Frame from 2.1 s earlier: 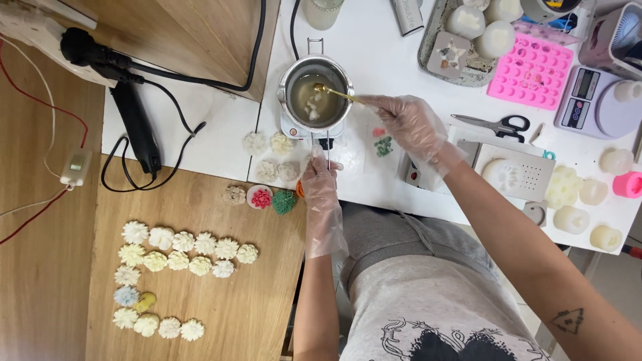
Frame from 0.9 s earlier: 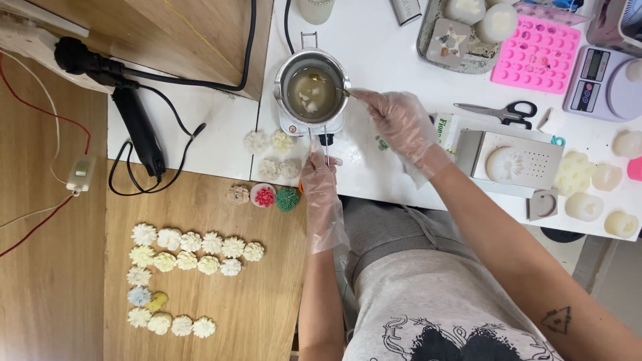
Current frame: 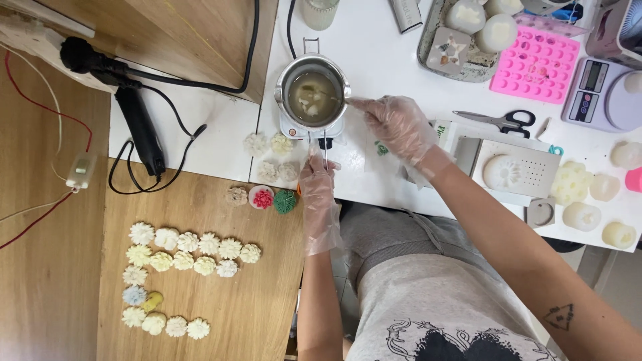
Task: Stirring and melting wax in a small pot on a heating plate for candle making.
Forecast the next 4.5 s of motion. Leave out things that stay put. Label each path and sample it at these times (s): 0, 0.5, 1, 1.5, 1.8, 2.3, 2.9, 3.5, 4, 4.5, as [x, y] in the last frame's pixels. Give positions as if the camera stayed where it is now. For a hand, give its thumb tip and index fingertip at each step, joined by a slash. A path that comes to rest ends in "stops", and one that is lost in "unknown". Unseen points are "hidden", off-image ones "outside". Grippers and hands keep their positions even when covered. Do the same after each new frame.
small gold metal spoon: [332, 97] [342, 92] [335, 104] [335, 106] [312, 80] [322, 85] [311, 83] [319, 87] [316, 92] [315, 81]
left hand: [315, 153]/[329, 167] [317, 154]/[333, 168] [315, 150]/[332, 166] [315, 152]/[335, 170] [310, 159]/[330, 172] [322, 154]/[317, 149] [316, 158]/[325, 163] [312, 154]/[327, 166] [315, 156]/[323, 158] [315, 154]/[328, 162]
right hand: [364, 116]/[349, 101] [378, 112]/[361, 97] [358, 103]/[350, 99] [353, 99]/[355, 94] [331, 67]/[330, 54] [349, 70]/[342, 66] [352, 65]/[355, 56] [363, 80]/[363, 78] stops

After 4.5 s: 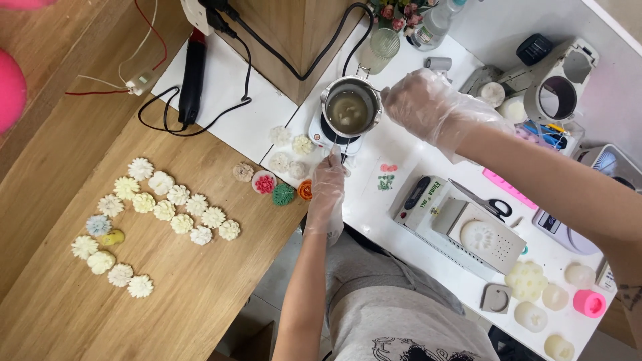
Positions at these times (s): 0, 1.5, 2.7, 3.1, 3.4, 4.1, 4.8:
small gold metal spoon: [372, 89] [371, 110] [359, 90] [369, 94] [370, 89] [374, 80] [372, 83]
left hand: [336, 157]/[343, 170] [344, 157]/[349, 172] [336, 143]/[342, 162] [334, 142]/[341, 158] [330, 145]/[337, 158] [332, 134]/[335, 154] [335, 123]/[338, 152]
right hand: [410, 103]/[407, 99] [377, 116]/[374, 107] [361, 86]/[360, 104] [378, 82]/[376, 92] [379, 74]/[372, 94] [386, 78]/[382, 90] [382, 78]/[375, 90]

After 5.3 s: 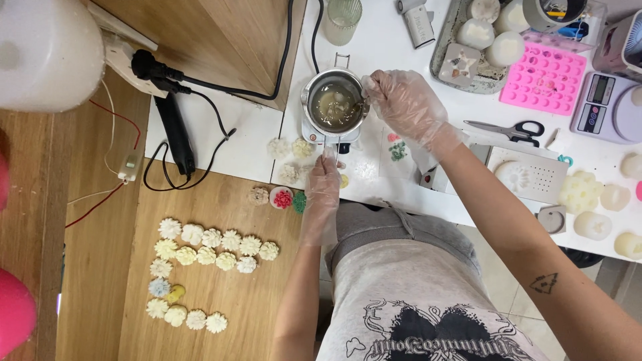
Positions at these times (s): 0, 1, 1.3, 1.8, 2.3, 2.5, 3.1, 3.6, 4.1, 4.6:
small gold metal spoon: [362, 101] [364, 99] [364, 99] [368, 92] [352, 94] [346, 99] [338, 101] [336, 101] [338, 102] [347, 101]
left hand: [329, 156]/[341, 167] [334, 156]/[344, 168] [334, 154]/[345, 168] [335, 152]/[345, 168] [332, 154]/[343, 166] [332, 155]/[342, 167] [331, 153]/[343, 166] [330, 158]/[338, 165] [332, 155]/[336, 164] [337, 179]/[333, 181]
right hand: [366, 87]/[371, 91] [372, 91]/[376, 82] [365, 90]/[374, 86] [379, 68]/[384, 80] [361, 80]/[365, 91] [347, 84]/[351, 94] [336, 94]/[345, 101] [340, 96]/[346, 95] [340, 89]/[347, 95] [342, 88]/[350, 94]

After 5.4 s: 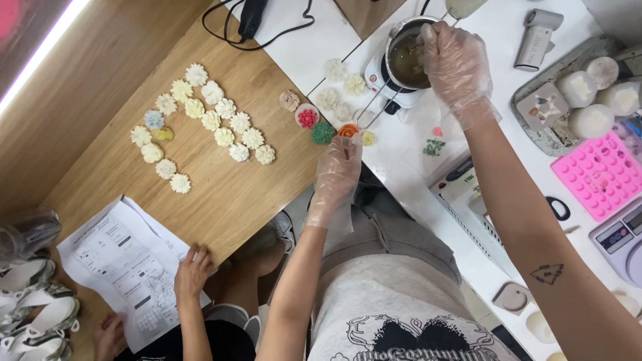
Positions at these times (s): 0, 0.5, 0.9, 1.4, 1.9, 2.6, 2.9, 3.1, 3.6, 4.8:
small gold metal spoon: [421, 42] [417, 42] [416, 41] [419, 42] [423, 44] [429, 35] [435, 40] [426, 47] [433, 39] [444, 39]
left hand: [356, 143]/[350, 148] [358, 145]/[352, 154] [360, 142]/[354, 154] [358, 138]/[353, 148] [359, 142]/[353, 150] [359, 143]/[356, 149] [362, 140]/[356, 144] [363, 133]/[357, 133] [362, 119]/[356, 122] [380, 110]/[379, 122]
right hand: [424, 36]/[427, 44] [416, 34]/[418, 48] [417, 27]/[424, 42] [425, 34]/[429, 40] [433, 32]/[439, 41] [447, 28]/[451, 36] [443, 34]/[446, 39] [433, 38]/[440, 46] [440, 35]/[441, 40] [452, 30]/[451, 48]

